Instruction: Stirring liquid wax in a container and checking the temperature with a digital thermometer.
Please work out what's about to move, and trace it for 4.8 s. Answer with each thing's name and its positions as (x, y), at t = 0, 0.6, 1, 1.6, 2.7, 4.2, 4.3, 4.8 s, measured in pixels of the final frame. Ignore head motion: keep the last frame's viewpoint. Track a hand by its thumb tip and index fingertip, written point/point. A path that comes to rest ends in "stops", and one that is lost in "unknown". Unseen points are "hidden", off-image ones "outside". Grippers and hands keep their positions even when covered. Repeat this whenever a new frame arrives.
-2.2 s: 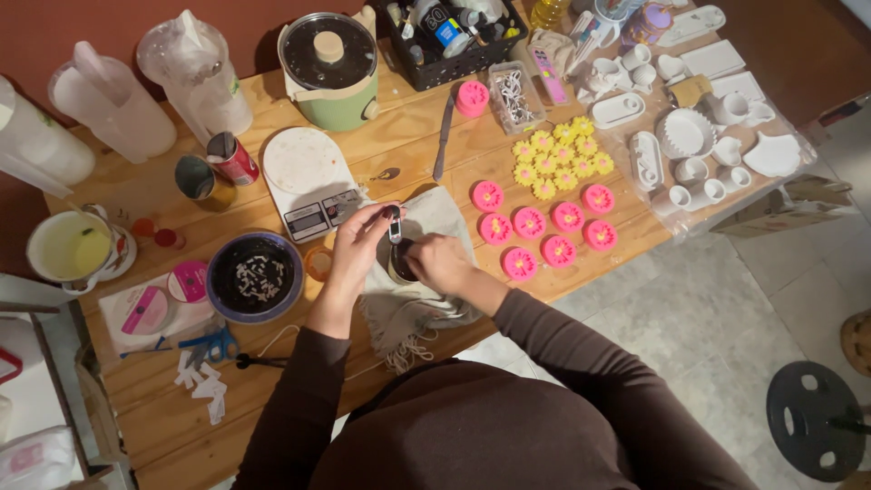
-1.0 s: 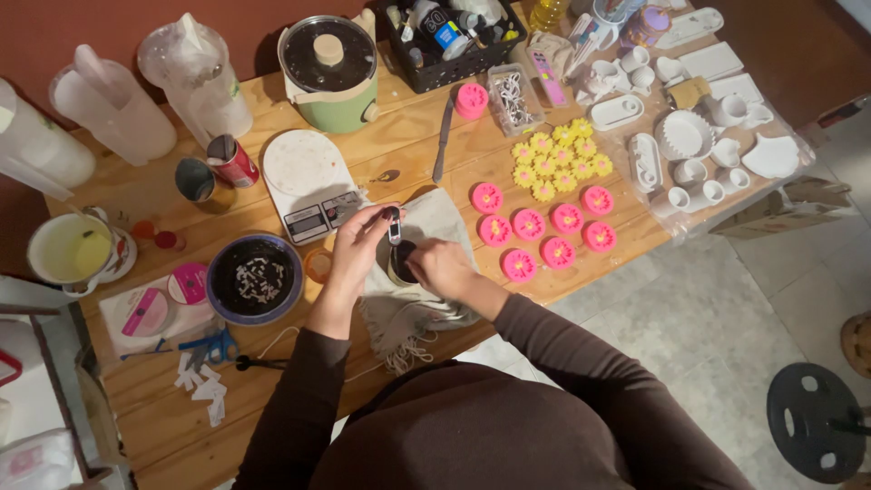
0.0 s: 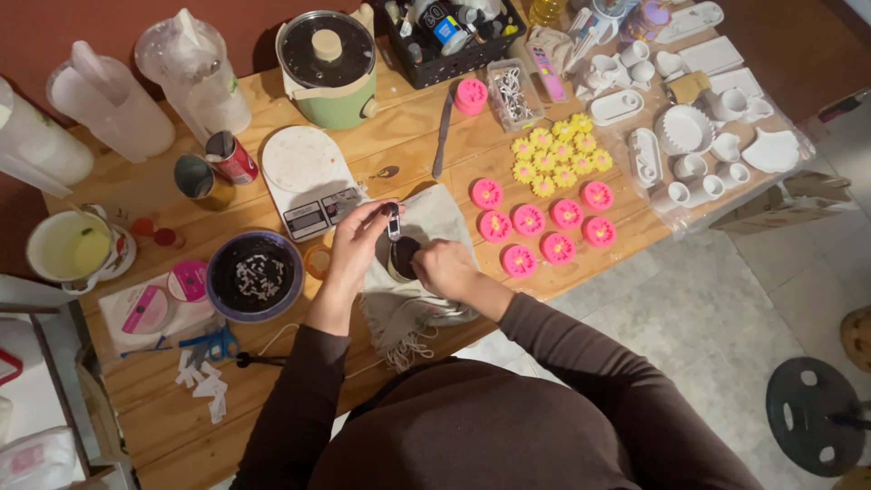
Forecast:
digital probe thermometer: (393, 223) (391, 226) (386, 238) stops
left hand: (387, 214)/(394, 204) (385, 214)/(393, 203) (382, 235)/(386, 220) (384, 243)/(387, 226) stops

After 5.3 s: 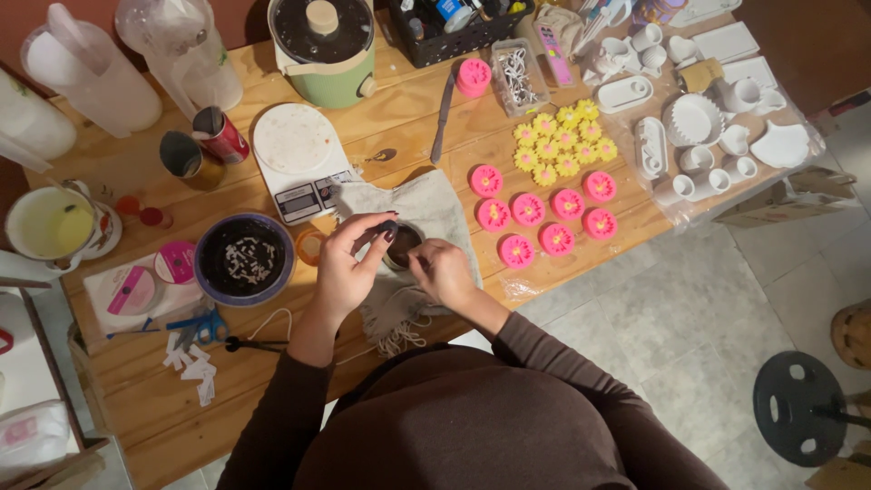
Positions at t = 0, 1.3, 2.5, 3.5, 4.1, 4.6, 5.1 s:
wooden stirring stick: (414, 257) (410, 265) (416, 248) (413, 251) (410, 258) (403, 247) (402, 241)
right hand: (413, 260)/(413, 255) (408, 265)/(408, 262) (418, 256)/(419, 251) (416, 259)/(415, 253) (412, 260)/(413, 256) (402, 242)/(404, 238) (410, 239)/(411, 236)

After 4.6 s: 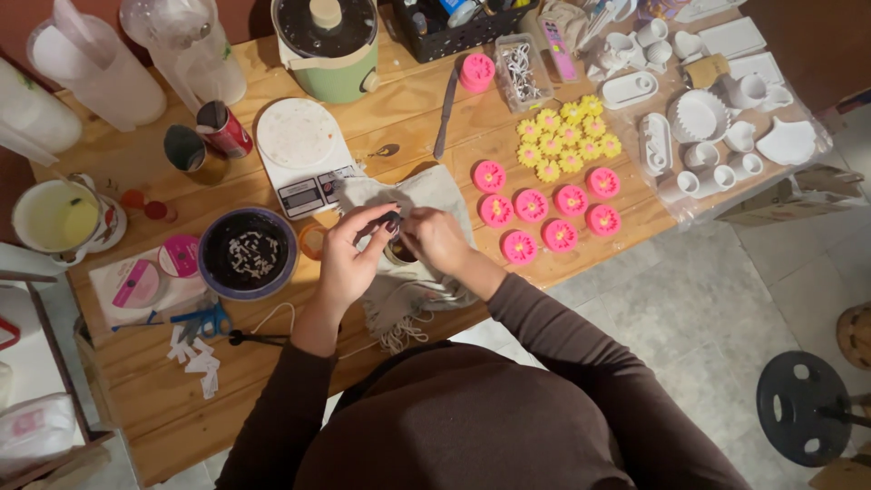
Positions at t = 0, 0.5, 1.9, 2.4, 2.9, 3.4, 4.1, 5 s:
digital probe thermometer: (389, 222) (388, 221) (386, 181) (391, 179) (395, 177) (385, 182) (372, 175) (372, 175)
left hand: (391, 224)/(393, 205) (391, 224)/(393, 205) (379, 161)/(388, 151) (383, 161)/(392, 152) (388, 156)/(393, 146) (385, 161)/(390, 151) (401, 216)/(364, 184) (279, 344)/(280, 330)
right hand: (405, 236)/(407, 232) (413, 232)/(415, 230) (413, 224)/(408, 216) (419, 238)/(416, 233) (419, 233)/(420, 221) (420, 234)/(420, 224) (422, 238)/(419, 232) (414, 246)/(417, 219)

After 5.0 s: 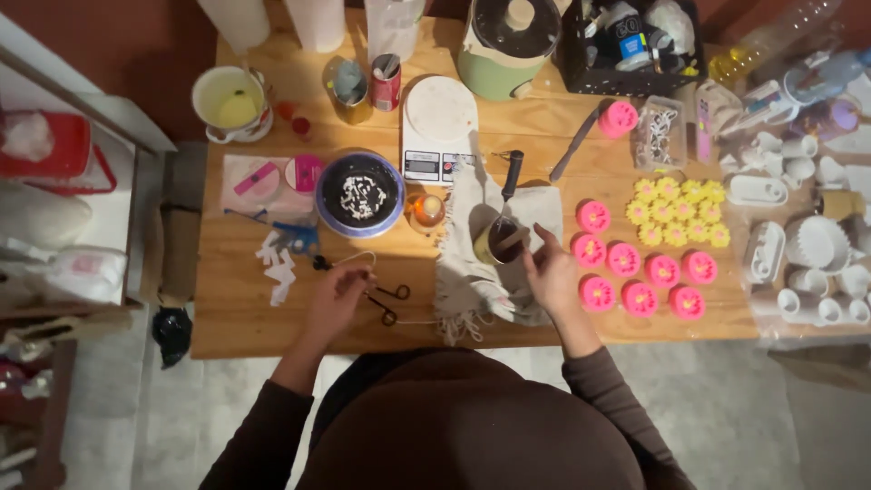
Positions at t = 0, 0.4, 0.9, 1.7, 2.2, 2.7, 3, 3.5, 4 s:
blue bowl with dark wax and white bits: (359, 195) (358, 193) (365, 147) (562, 122) (558, 109) stops
black wick trimmer scissors: (373, 293) (373, 293) (373, 293) (373, 293) (373, 293) (373, 293) (339, 270) (362, 202) (353, 184)
left hand: (366, 283)/(371, 271) (351, 238)/(353, 227) (336, 189)/(341, 181) (529, 126)/(533, 125) (475, 109)/(479, 113) (147, 276)/(163, 299) (207, 332)/(234, 335) (272, 297)/(283, 296) (336, 256)/(340, 253)
right hand: (524, 249)/(536, 227) (508, 305)/(519, 284) (515, 325)/(527, 307) (532, 342)/(540, 331) (527, 331)/(535, 320) (414, 296)/(415, 289) (364, 296)/(375, 270) (370, 233)/(379, 229) (380, 231)/(378, 222)

